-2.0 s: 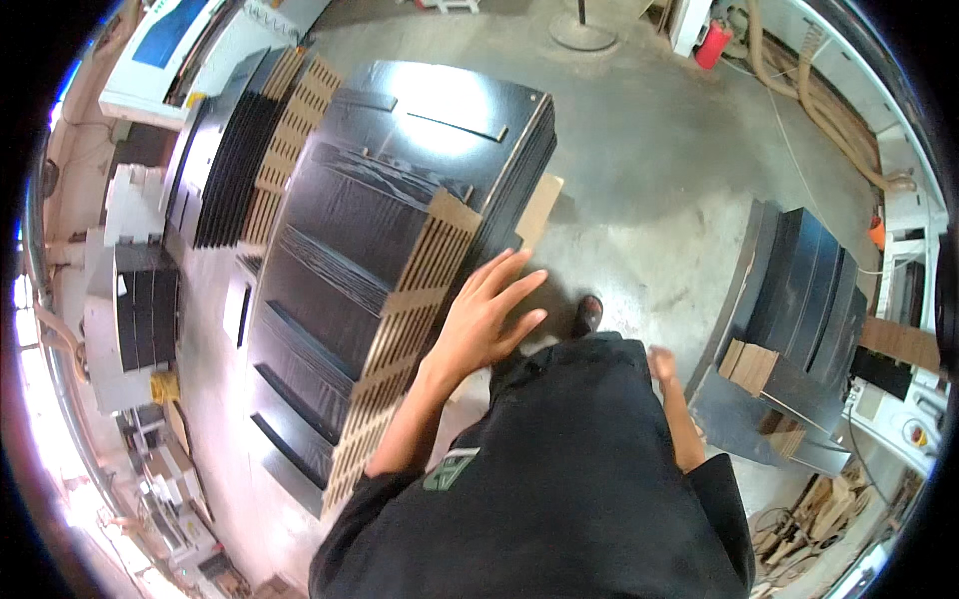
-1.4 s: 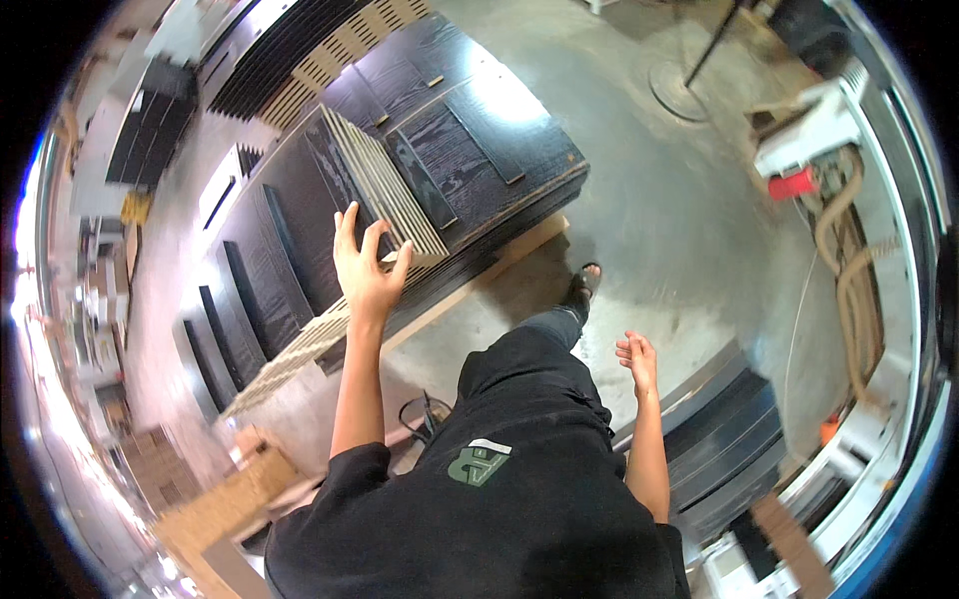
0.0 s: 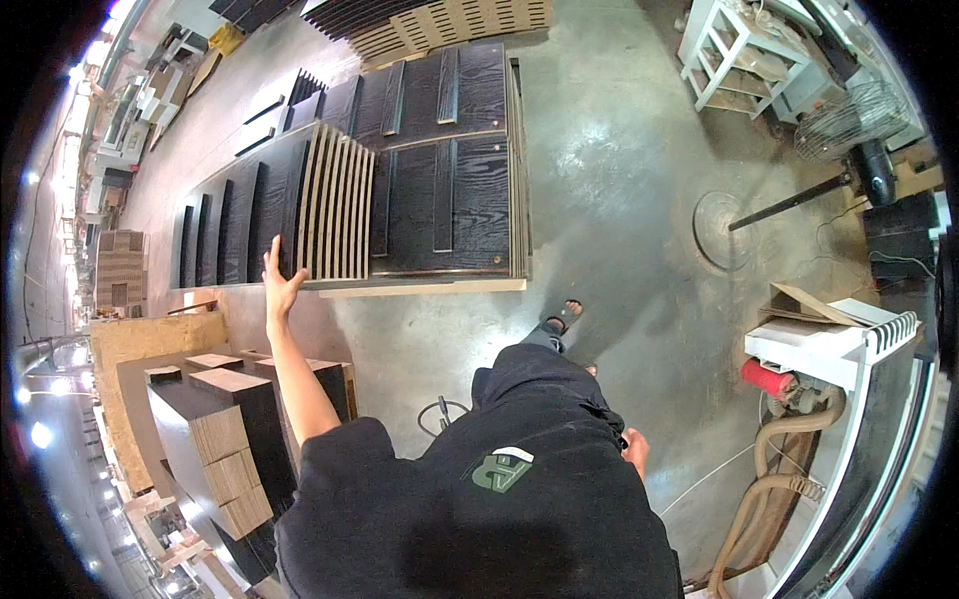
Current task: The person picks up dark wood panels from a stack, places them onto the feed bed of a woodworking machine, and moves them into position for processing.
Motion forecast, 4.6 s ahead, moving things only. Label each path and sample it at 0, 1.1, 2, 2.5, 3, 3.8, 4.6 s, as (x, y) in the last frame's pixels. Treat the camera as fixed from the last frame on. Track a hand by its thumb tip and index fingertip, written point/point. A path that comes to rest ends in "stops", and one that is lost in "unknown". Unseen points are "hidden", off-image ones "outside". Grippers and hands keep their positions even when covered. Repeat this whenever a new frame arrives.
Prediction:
left hand: (304, 274)/(279, 237) (732, 373)/(764, 363) (722, 481)/(728, 478) outside outside outside/(782, 593) outside/(783, 591)
right hand: (634, 428)/(630, 426) (609, 457)/(606, 453) (634, 545)/(634, 535) (608, 567)/(609, 560) outside outside outside

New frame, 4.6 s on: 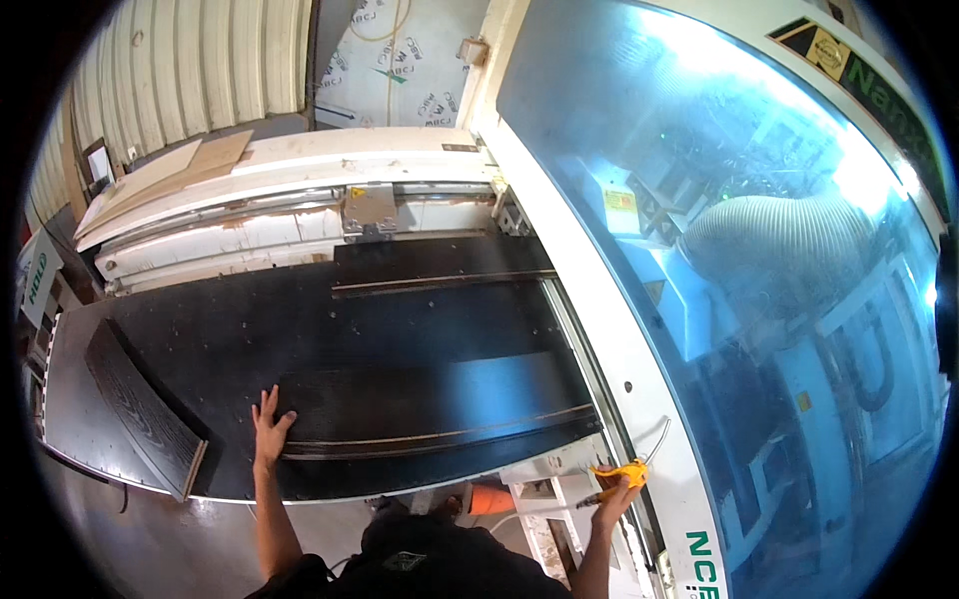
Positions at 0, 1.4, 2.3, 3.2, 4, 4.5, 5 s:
narrow dark wood panel: (442, 265) (442, 265) (400, 307) (367, 320) (250, 381) (158, 421) (152, 402)
yellow air blow gun: (626, 473) (596, 472) (599, 495) stops
left hand: (295, 416)/(278, 387) (426, 330)/(423, 290) (351, 356)/(343, 333) (253, 339)/(238, 342) (181, 404)/(161, 396) (185, 446)/(160, 445) (157, 421)/(137, 418)
right hand: (626, 475)/(628, 465) (584, 469)/(589, 468) (523, 353)/(527, 345) (515, 308)/(523, 317) (418, 372)/(416, 378) (286, 524)/(278, 516) (329, 466)/(325, 458)

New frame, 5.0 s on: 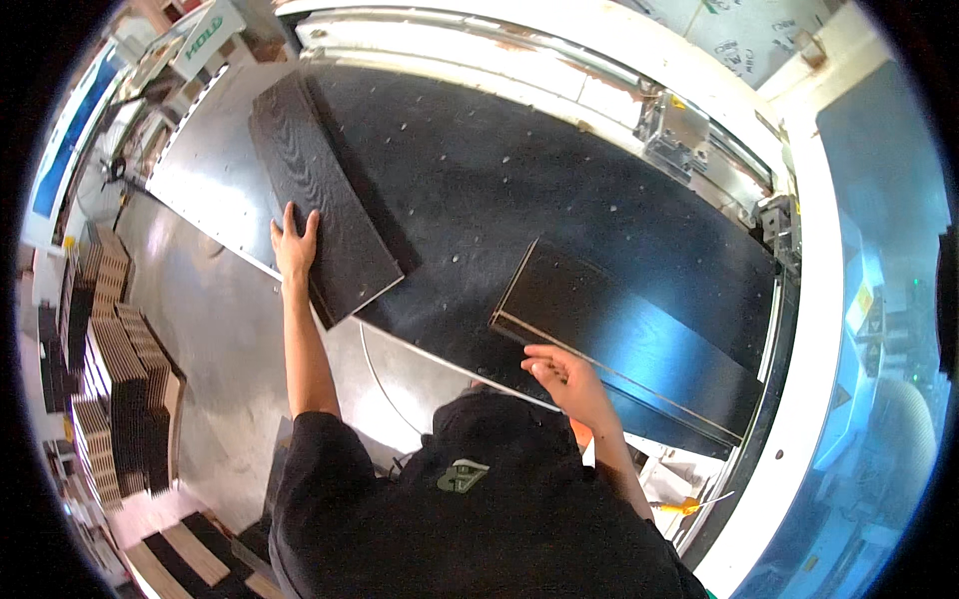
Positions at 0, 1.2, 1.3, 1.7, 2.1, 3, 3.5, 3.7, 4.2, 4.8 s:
narrow dark wood panel: (322, 195) (303, 170) (303, 170) (296, 169) (300, 162) (313, 186) stops
narrow dark wood panel: (629, 337) (629, 337) (629, 337) (629, 337) (629, 337) (629, 337) (664, 355) (680, 340) (711, 240) (715, 230)
left hand: (316, 214)/(288, 203) (310, 274)/(295, 262) (311, 275)/(295, 262) (329, 274)/(308, 260) (333, 273)/(315, 259) (359, 305)/(339, 285) (533, 312)/(541, 269) (555, 284)/(564, 245) (597, 226)/(608, 198) (621, 213)/(629, 190)
right hand: (536, 367)/(529, 351) (485, 351)/(479, 332) (482, 352)/(476, 333) (435, 321)/(429, 305) (374, 220)/(385, 190) (499, 300)/(497, 276) (631, 407)/(642, 387) (645, 380)/(654, 359) (690, 269)/(705, 250) (707, 268)/(722, 245)

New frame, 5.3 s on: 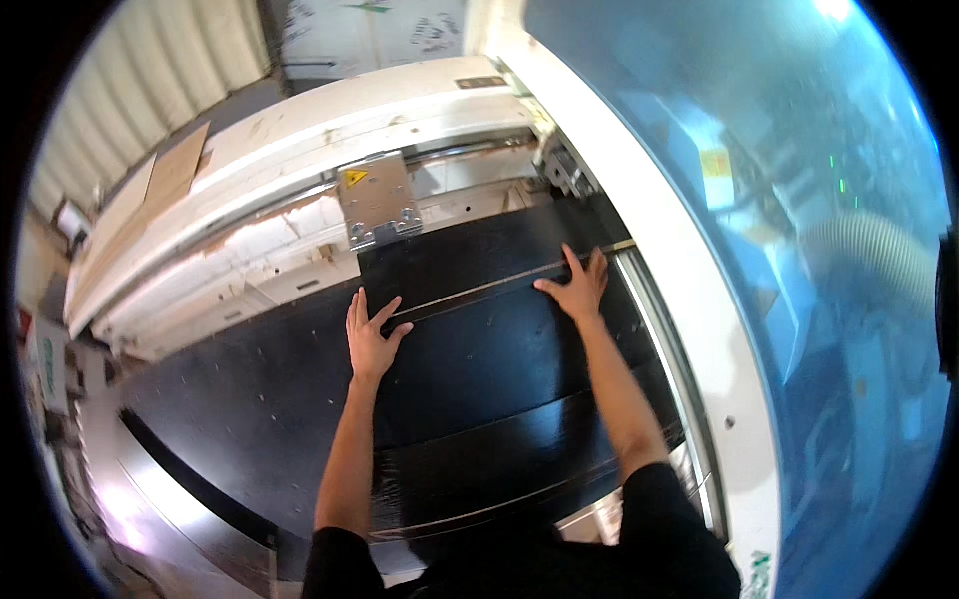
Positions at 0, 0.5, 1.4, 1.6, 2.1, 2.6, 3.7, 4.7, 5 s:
narrow dark wood panel: (494, 255) (486, 257) (486, 259) (496, 257) (507, 310) (507, 310) hidden hidden hidden
left hand: (412, 324)/(401, 296) (422, 325)/(401, 292) (425, 320)/(372, 291) (426, 321)/(374, 291) (396, 430)/(362, 386) outside outside outside outside
right hand: (540, 284)/(568, 247) (541, 286)/(584, 255) (543, 282)/(586, 253) (544, 285)/(586, 256) (556, 265)/(579, 254) outside (216, 597)/(219, 596) (148, 573)/(151, 572) (144, 569)/(147, 568)

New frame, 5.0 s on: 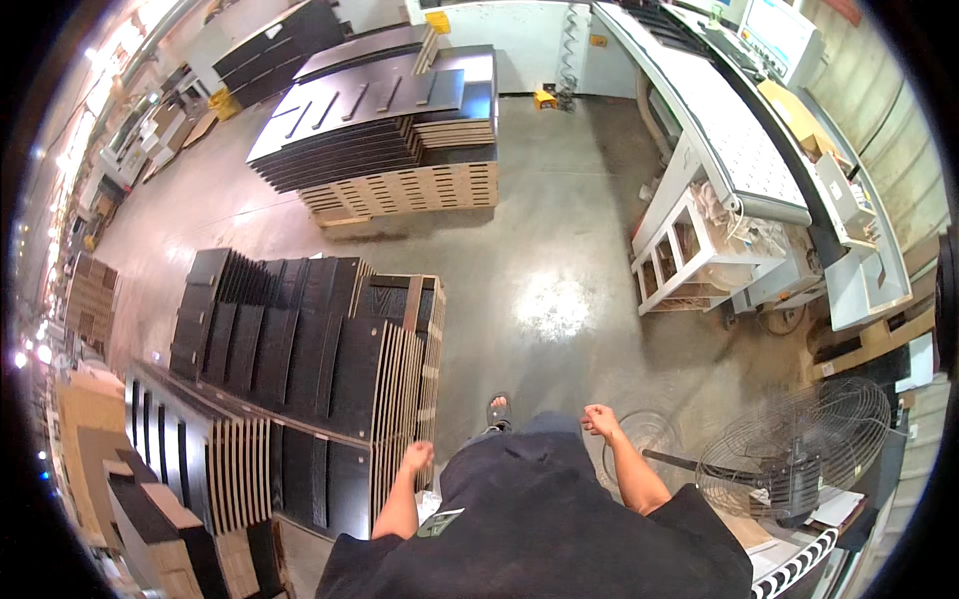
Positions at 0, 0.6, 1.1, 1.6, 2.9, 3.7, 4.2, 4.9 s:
black air blow gun with coiled hose: hidden hidden hidden outside outside outside outside (634, 9)
left hand: (435, 445)/(435, 448) (472, 268)/(471, 273) (504, 166)/(500, 172) (568, 97)/(565, 102) outside (602, 3)/(597, 10) (608, 13)/(604, 19) (632, 19)/(624, 23)
right hand: (586, 408)/(583, 409) (598, 297)/(594, 302) (591, 141)/(593, 142) (604, 61)/(606, 73) (622, 33)/(621, 37) (654, 38)/(662, 38) (653, 44)/(665, 43) (653, 55)/(664, 54)

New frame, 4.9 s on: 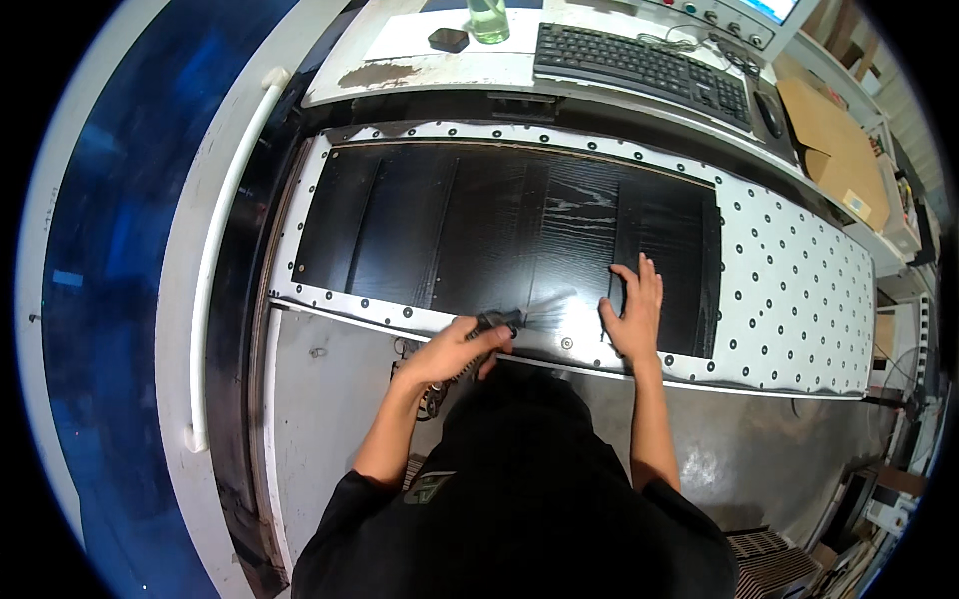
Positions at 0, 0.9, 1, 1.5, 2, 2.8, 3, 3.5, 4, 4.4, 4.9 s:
black air blow gun with coiled hose: (498, 322) (299, 264) (314, 273) (281, 340) (363, 356) (170, 371) (175, 370) (191, 372) (191, 372) (191, 372) hidden
wide black panel with cross battens: (506, 243) (487, 227) (488, 230) (472, 229) (485, 230) (497, 238) (509, 238) (527, 239) (556, 244) (680, 301) (784, 353)
left hand: (499, 319)/(495, 344) (323, 259)/(331, 280) (337, 275)/(346, 299) (297, 346)/(308, 361) (370, 367)/(371, 384) (176, 348)/(175, 359) (191, 348)/(179, 366) (413, 260)/(379, 231) (449, 274)/(430, 232) (603, 336)/(588, 280) (753, 321)/(765, 281)
right hand: (608, 299)/(618, 267) (615, 266)/(631, 247) (620, 266)/(637, 243) (626, 263)/(643, 242) (624, 264)/(640, 241) (663, 277)/(668, 265) (701, 290)/(725, 276) (699, 294)/(725, 296) (709, 306)/(733, 305) (786, 386)/(803, 388) (788, 485)/(788, 485)

